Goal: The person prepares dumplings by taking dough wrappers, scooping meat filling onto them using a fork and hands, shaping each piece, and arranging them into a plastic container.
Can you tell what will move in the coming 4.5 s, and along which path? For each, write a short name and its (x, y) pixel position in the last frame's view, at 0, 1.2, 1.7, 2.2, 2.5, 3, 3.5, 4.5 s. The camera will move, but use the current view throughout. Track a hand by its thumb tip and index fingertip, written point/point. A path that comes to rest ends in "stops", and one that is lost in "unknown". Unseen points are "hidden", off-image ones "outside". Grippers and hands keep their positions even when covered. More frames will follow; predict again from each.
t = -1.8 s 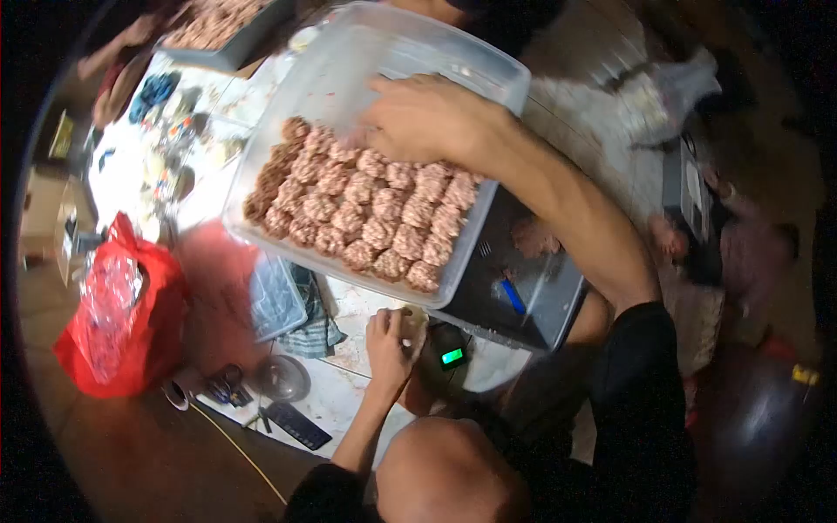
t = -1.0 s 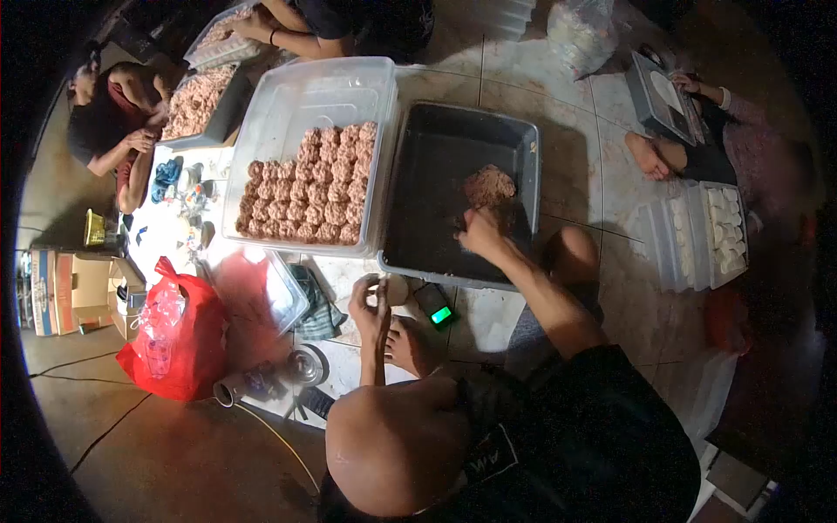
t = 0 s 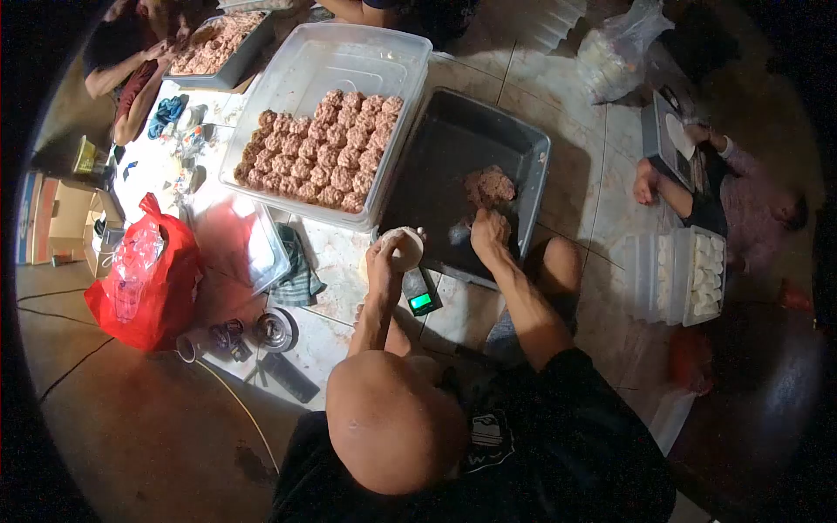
blue-handled fork: (480, 208) (446, 204) (447, 239) (537, 198) (475, 223) (466, 211) (434, 259) (473, 218)
dumpling wrapper with meat filling: (403, 248) (396, 237) (420, 226) (392, 247) (389, 251) (384, 251) (404, 240) (438, 260)
left hand: (399, 234)/(410, 231) (380, 216)/(399, 212) (377, 212)/(420, 208) (368, 232)/(389, 225) (367, 236)/(391, 225) (358, 238)/(392, 228) (367, 231)/(409, 220) (395, 236)/(432, 233)
right hand: (481, 213)/(483, 213) (454, 219)/(453, 226) (458, 248)/(462, 249) (503, 199)/(506, 200) (484, 221)/(489, 219) (481, 214)/(478, 205) (448, 263)/(450, 259) (454, 241)/(462, 244)

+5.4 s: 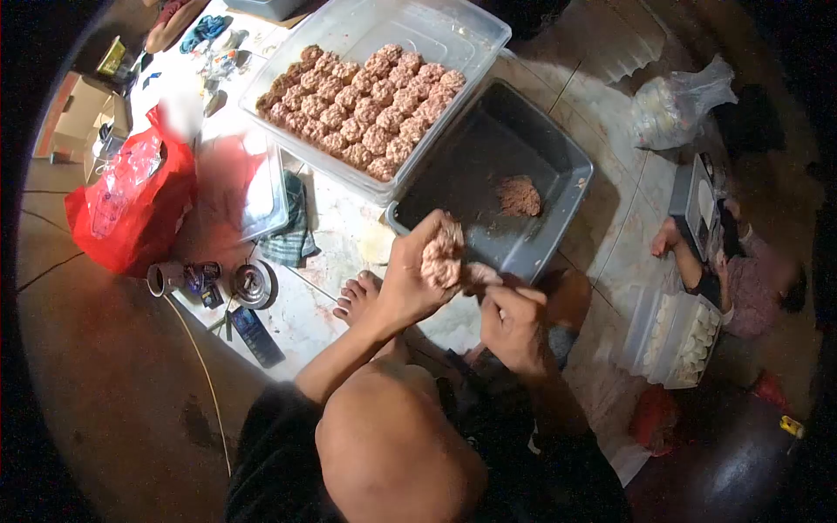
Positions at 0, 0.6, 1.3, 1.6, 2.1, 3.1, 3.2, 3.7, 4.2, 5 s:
blue-handled fork: (504, 288) (499, 279) (492, 268) (482, 255) (484, 253) (493, 219) (500, 223) (516, 237) (509, 235) (455, 212)
dumpling wrapper with meat filling: (442, 258) (439, 236) (434, 225) (440, 241) (435, 243) (420, 260) (405, 257) (376, 269) (349, 279) (388, 255)
left hand: (476, 275)/(459, 230) (482, 265)/(459, 238) (480, 251)/(452, 236) (449, 260)/(442, 250) (446, 252)/(433, 234) (443, 266)/(427, 261) (429, 266)/(413, 254) (414, 272)/(393, 272) (388, 271)/(371, 275) (421, 263)/(408, 245)
right hand: (493, 292)/(488, 285) (508, 281)/(505, 278) (500, 275)/(501, 275) (488, 274)/(490, 270) (502, 272)/(502, 268) (501, 219)/(504, 215) (505, 219)/(508, 214) (527, 236)/(526, 235) (513, 232)/(516, 232) (460, 211)/(462, 203)

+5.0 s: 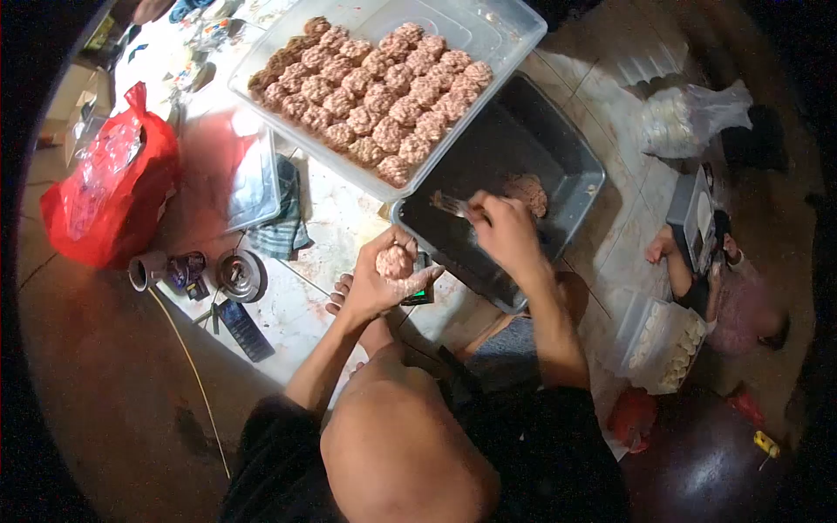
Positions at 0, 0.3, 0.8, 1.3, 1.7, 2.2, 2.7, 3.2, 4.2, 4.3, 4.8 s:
blue-handled fork: (460, 209) (465, 261) (487, 263) (563, 253) (520, 227) (480, 245) (480, 245) (480, 245) (511, 212) (507, 207) (482, 220)
dumpling wrapper with meat filling: (394, 261) (429, 263) (436, 251) (447, 236) (408, 247) (439, 238) (376, 9) (372, 33) stops
dumpling wrapper with meat filling: hidden hidden hidden hidden hidden hidden (381, 237) (379, 234) (418, 237) (419, 237) (419, 223)
left hand: (430, 274)/(416, 253) (456, 288)/(441, 275) (449, 260)/(437, 234) (480, 260)/(452, 238) (434, 265)/(400, 254) (459, 302)/(397, 184) (382, 249)/(379, 230) (381, 252)/(382, 240) (419, 214)/(428, 209) (422, 214)/(429, 208) (400, 196)/(420, 191)
right hand: (472, 216)/(474, 207) (481, 279)/(486, 272) (509, 289)/(515, 288) (567, 283)/(573, 278) (528, 245)/(532, 246) (425, 276)/(441, 193) outside/(375, 3) outside (509, 229)/(507, 227) (507, 225)/(505, 222) (494, 237)/(492, 244)

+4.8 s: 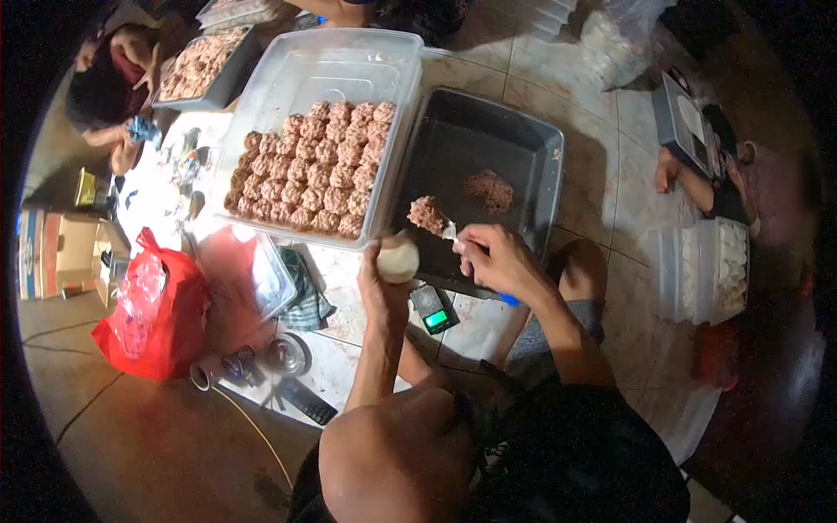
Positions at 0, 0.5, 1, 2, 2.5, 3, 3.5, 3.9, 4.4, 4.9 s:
blue-handled fork: (450, 233) (469, 264) (510, 221) (451, 263) (448, 263) (466, 243) (482, 263) (497, 273) (497, 290) (507, 259)
dumpling wrapper with meat filling: (398, 259) (422, 254) (394, 269) (422, 249) (424, 262) (455, 308) (428, 268) (410, 262) (404, 270) (401, 259)
left hand: (370, 244)/(389, 232) (399, 232)/(430, 234) (361, 256)/(393, 246) (378, 233)/(429, 223) (377, 240)/(436, 233) (467, 297)/(467, 276) (458, 276)/(437, 252) (466, 276)/(414, 250) (462, 285)/(423, 265) (448, 271)/(409, 268)
right hand: (458, 244)/(462, 250) (485, 283)/(485, 266) (521, 252)/(520, 235) (472, 279)/(466, 272) (469, 288)/(465, 275) (462, 259)/(467, 257) (490, 269)/(493, 258) (502, 285)/(497, 277) (489, 301)/(488, 296) (503, 279)/(506, 276)

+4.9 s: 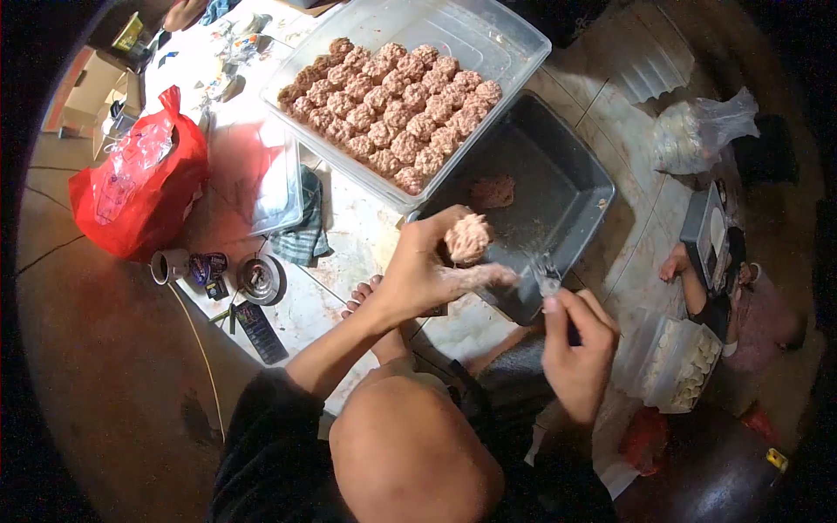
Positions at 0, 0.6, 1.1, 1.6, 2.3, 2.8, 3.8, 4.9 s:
blue-handled fork: (549, 281) (528, 278) (509, 221) (508, 282) (509, 281) (527, 282) (572, 255) (524, 240)
dumpling wrapper with meat filling: (467, 238) (476, 254) (445, 238) (473, 250) (453, 247) (446, 246) (432, 257) (484, 231)
left hand: (508, 270)/(471, 251) (470, 263)/(472, 234) (491, 256)/(465, 249) (473, 263)/(477, 229) (481, 269)/(467, 260) (476, 275)/(468, 252) (478, 275)/(464, 246) (512, 298)/(473, 175)
right hand: (553, 299)/(553, 297) (544, 292)/(542, 296) (508, 229)/(515, 218) (526, 286)/(531, 287) (526, 278)/(534, 284) (551, 297)/(555, 293) (576, 265)/(580, 263) (485, 266)/(492, 198)

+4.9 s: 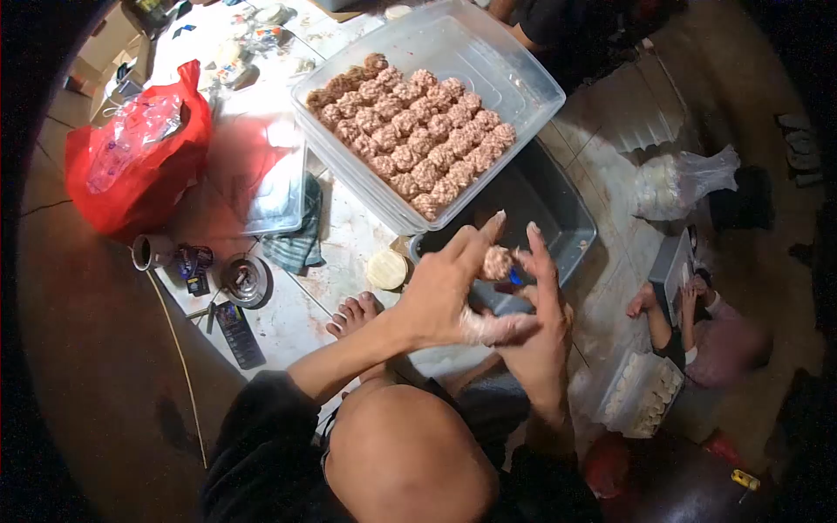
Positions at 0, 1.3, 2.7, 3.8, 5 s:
blue-handled fork: (515, 277) (515, 277) (451, 265) (500, 300) (499, 294)
dumpling wrapper with meat filling: (496, 263) (439, 73) stops
dumpling wrapper with meat filling: (386, 269) (381, 266) (412, 270) (424, 262) (449, 265)
left hand: (522, 324)/(499, 214) (388, 285)/(395, 268) (417, 253)/(420, 249) (406, 234)/(440, 238) (434, 234)/(470, 248)
right hand: (499, 295)/(518, 238) (525, 38)/(539, 29) (463, 281)/(459, 282) (515, 329)/(512, 331) (519, 321)/(516, 326)

